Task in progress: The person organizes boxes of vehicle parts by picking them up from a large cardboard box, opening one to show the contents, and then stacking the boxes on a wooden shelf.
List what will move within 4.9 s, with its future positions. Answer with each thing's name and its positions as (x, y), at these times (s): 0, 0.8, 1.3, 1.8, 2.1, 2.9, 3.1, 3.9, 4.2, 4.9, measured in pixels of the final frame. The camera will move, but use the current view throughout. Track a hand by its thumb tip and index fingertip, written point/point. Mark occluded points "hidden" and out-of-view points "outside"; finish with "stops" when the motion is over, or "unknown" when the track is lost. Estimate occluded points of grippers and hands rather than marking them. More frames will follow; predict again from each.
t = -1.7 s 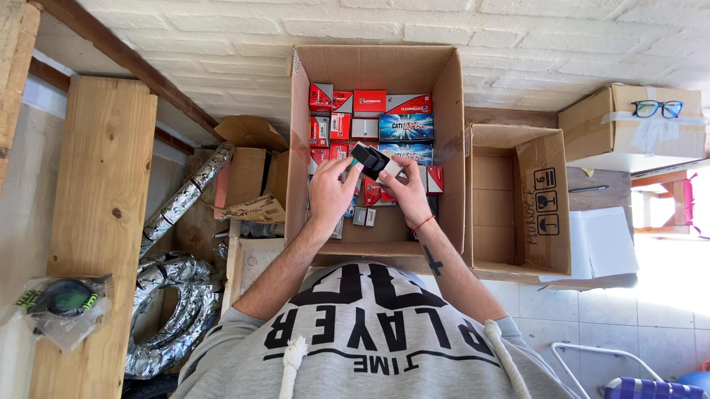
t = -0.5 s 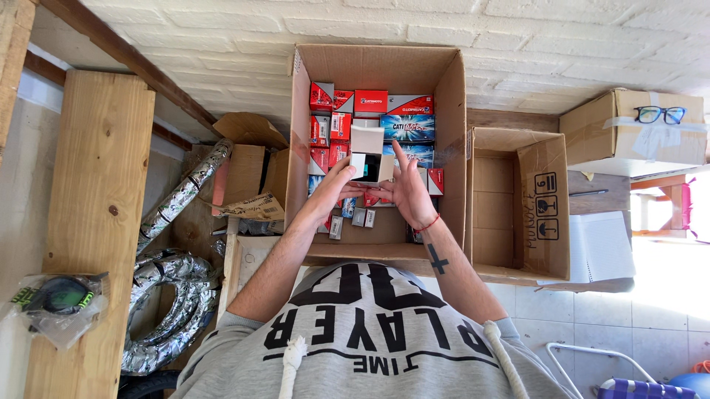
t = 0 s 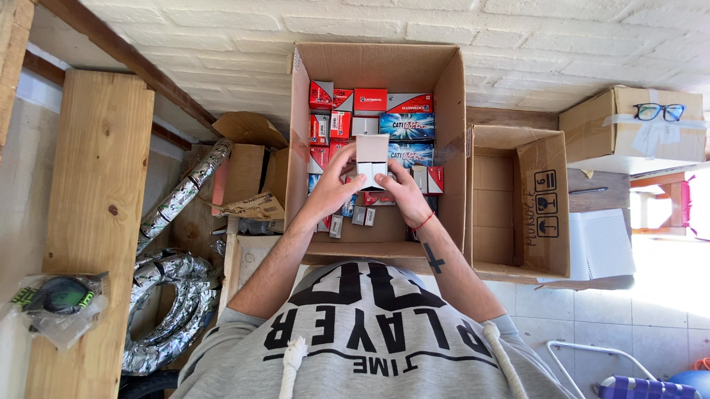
red and grey parts box: (372, 167) (376, 168) (372, 176) (372, 201) (356, 196) (205, 376) outside outside outside outside
left hand: (367, 178)/(363, 145) (365, 173)/(376, 162) (381, 203)/(376, 156) (378, 237)/(350, 160) (328, 221)/(312, 187) (205, 384)/(182, 356) outside outside outside outside
right hand: (376, 175)/(375, 160) (372, 189)/(378, 155) (383, 174)/(384, 159) (389, 193)/(373, 167) (369, 210)/(386, 184) (243, 398)/(235, 375) outside outside outside outside

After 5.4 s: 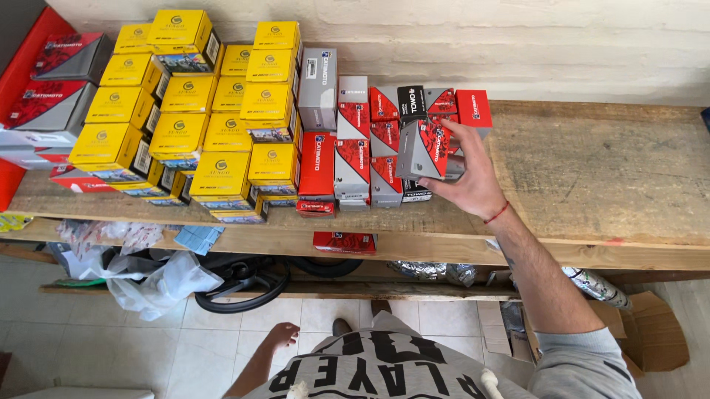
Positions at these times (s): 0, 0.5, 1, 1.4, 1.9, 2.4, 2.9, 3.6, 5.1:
red and grey parts box: (425, 151) (394, 79) (383, 91) (385, 91) (385, 91) (385, 91) hidden hidden hidden
left hand: (303, 325)/(305, 329) (312, 301)/(315, 306) (319, 291)/(324, 295) (315, 292)/(320, 297) (290, 312)/(292, 317) (354, 305)/(351, 306) (457, 384)/(455, 385) outside outside
right hand: (421, 183)/(441, 122) (393, 106)/(402, 54) (387, 118)/(389, 61) (408, 122)/(411, 66) (444, 273)/(438, 267) outside outside outside outside

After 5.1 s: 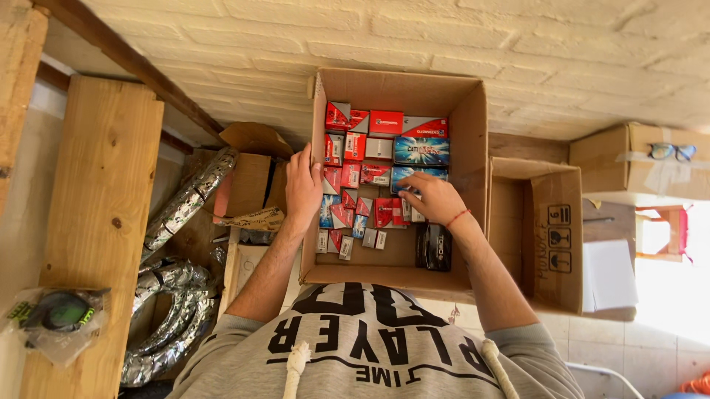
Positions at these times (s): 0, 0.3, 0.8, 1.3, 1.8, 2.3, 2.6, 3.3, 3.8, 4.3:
small red and white parts box: (355, 146) (355, 146) (351, 150) (366, 144) (373, 187) (379, 187) (371, 195) (371, 214) (339, 246) (266, 330)
left hand: (318, 166)/(310, 145) (315, 165)/(308, 143) (314, 167)/(307, 145) (325, 167)/(324, 145) (374, 206)/(370, 170) (359, 199)/(359, 174) (348, 202)/(354, 179) (339, 228)/(348, 203) (324, 271)/(309, 242) outside/(217, 368)
right hand: (401, 195)/(400, 187) (378, 154)/(376, 135) (353, 169)/(359, 137) (365, 164)/(377, 129) (405, 183)/(384, 176) (385, 219)/(406, 183) (391, 214)/(407, 193) (393, 236)/(390, 214) (354, 285)/(355, 228) (284, 358)/(268, 318)

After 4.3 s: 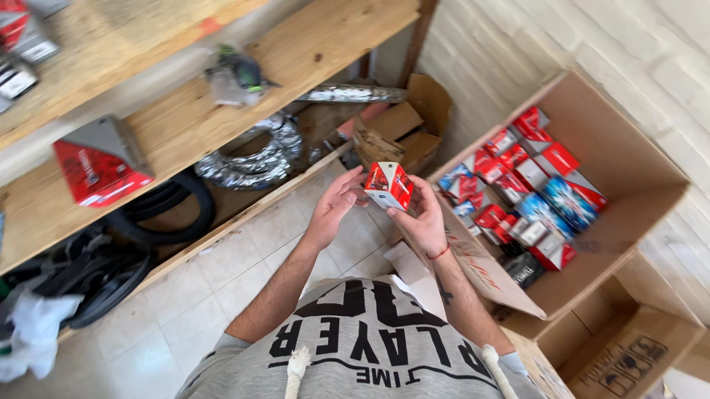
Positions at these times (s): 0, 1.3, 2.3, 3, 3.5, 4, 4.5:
small red and white parts box: (388, 186) (53, 171) outside outside outside outside outside
left hand: (354, 194)/(359, 166) (51, 194)/outside outside outside outside outside (177, 306)/(176, 310)
right hand: (386, 211)/(405, 176) (305, 217)/(311, 213) (273, 175)/(264, 178) (263, 181)/(267, 184) (268, 179)/(273, 181) stops

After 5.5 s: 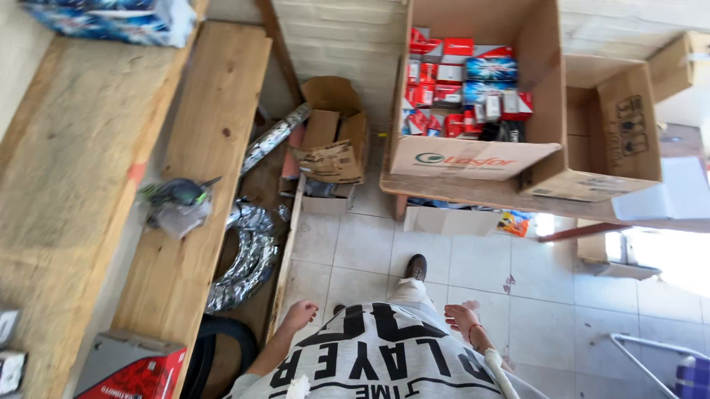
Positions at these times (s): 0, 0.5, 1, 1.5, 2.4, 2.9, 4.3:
blue printed parts box: (490, 70) (490, 70) (490, 70) (490, 70) (490, 70) (502, 71) (510, 39)
left hand: (319, 306)/(323, 307) (381, 140)/(387, 144) (422, 81)/(427, 78) (424, 51)/(423, 32) (446, 52)/(447, 38) (492, 73)/(493, 62) (500, 49)/(501, 19)
right hand: (441, 305)/(444, 303) (533, 230)/(529, 223) (536, 137)/(534, 134) (535, 119)/(533, 117) (564, 69)/(564, 59) (560, 93)/(581, 71) (566, 83)/(584, 64)

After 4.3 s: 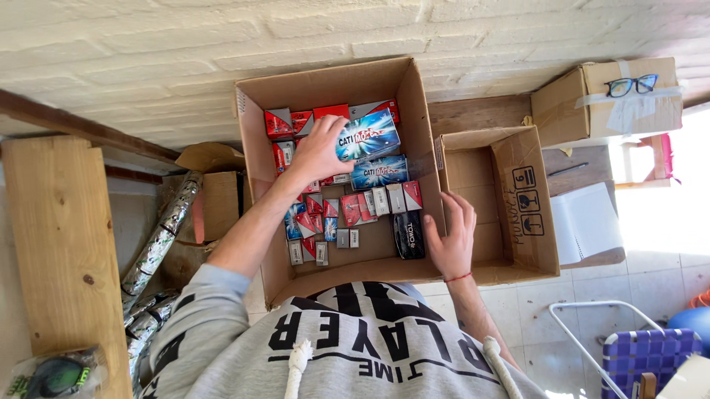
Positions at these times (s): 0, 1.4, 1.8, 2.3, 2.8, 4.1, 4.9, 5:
blue printed parts box: (367, 136) (355, 230) (341, 232) (331, 245) (334, 243) (328, 226) (330, 217) (331, 217)
bubble-wrapped part: hidden (352, 232) (338, 234) (332, 250) (338, 247) (327, 230) (338, 218) (340, 217)
left hand: (353, 165)/(348, 122) (326, 308)/(307, 210) (334, 281)/(295, 232) (319, 283)/(290, 246) (312, 286)/(289, 241) (251, 228)/(245, 189) (350, 243)/(320, 197) (356, 243)/(321, 203)
right hand: (426, 216)/(441, 194) (368, 251)/(369, 220) (368, 249)/(366, 209) (341, 271)/(357, 189) (402, 241)/(364, 194) (379, 235)/(381, 196) (361, 238)/(374, 196) (362, 239)/(374, 196)

